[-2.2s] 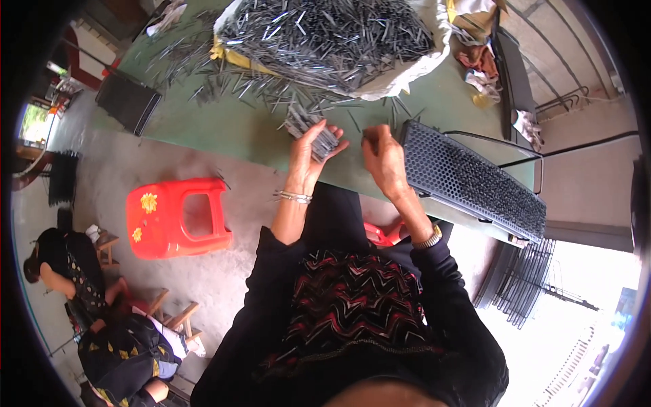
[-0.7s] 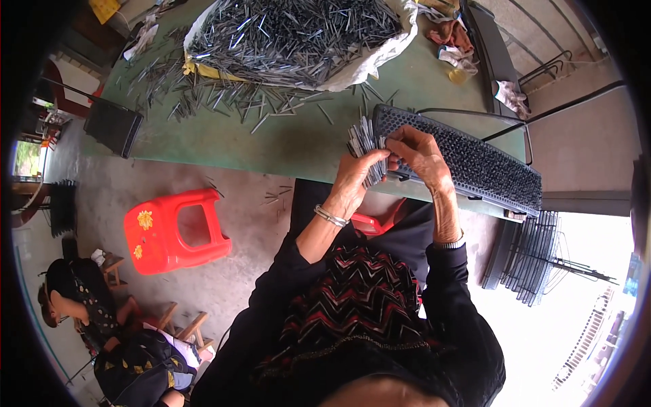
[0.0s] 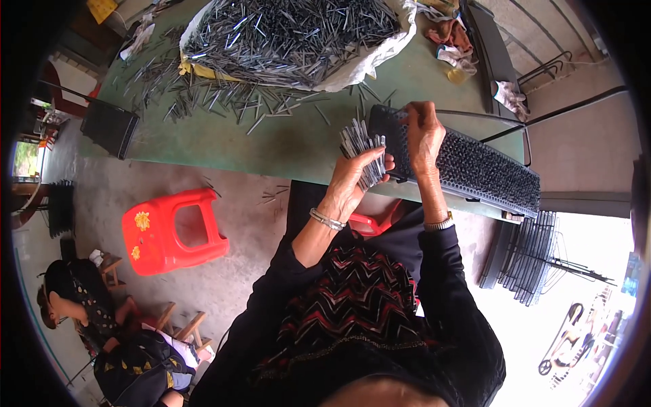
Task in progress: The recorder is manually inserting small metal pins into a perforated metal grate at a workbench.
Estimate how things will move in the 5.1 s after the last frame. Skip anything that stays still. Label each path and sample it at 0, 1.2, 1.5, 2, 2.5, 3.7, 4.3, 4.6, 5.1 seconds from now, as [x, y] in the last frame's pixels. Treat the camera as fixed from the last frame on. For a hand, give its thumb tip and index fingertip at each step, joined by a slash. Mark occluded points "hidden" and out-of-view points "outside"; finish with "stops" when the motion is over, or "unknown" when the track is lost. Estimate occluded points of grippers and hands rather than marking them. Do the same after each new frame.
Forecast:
left hand: [378, 149]/[383, 148] [380, 149]/[383, 149] [383, 150]/[383, 150] [385, 150]/[387, 150] [386, 147]/[388, 150] [392, 152]/[393, 153] stops
right hand: [411, 109]/[413, 107] [421, 116]/[420, 117] [407, 109]/[409, 109] [397, 141]/[396, 141] [412, 110]/[414, 110] [425, 113]/[427, 111] [407, 140]/[408, 137] [407, 149]/[405, 150] [423, 114]/[426, 114]

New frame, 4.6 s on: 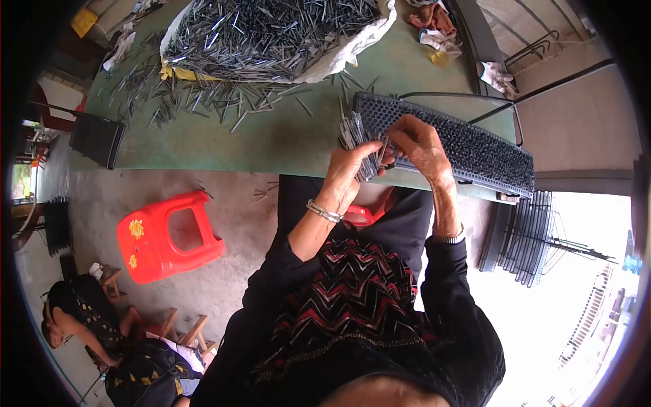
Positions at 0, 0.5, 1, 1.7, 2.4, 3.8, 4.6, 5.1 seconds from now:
right hand: [392, 135]/[390, 136] [406, 99]/[410, 98] [401, 99]/[403, 96] [392, 133]/[391, 132] [416, 98]/[421, 97] [382, 133]/[381, 133] [384, 91]/[387, 91] [375, 97]/[376, 93]

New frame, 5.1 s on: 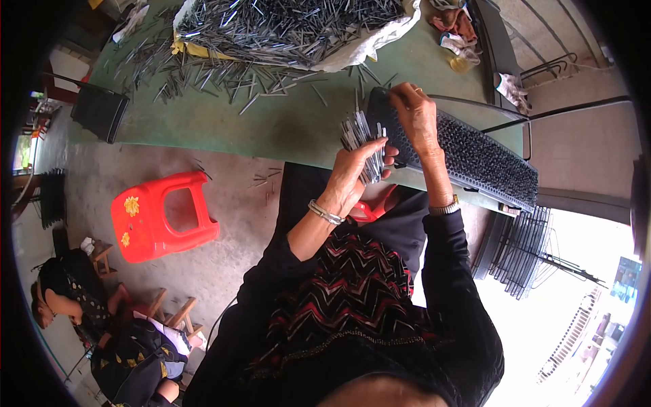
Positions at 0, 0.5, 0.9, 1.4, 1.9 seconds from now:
right hand: [394, 94]/[395, 90] [390, 129]/[389, 127] [393, 132]/[391, 132] [425, 97]/[423, 98] [404, 96]/[406, 93]

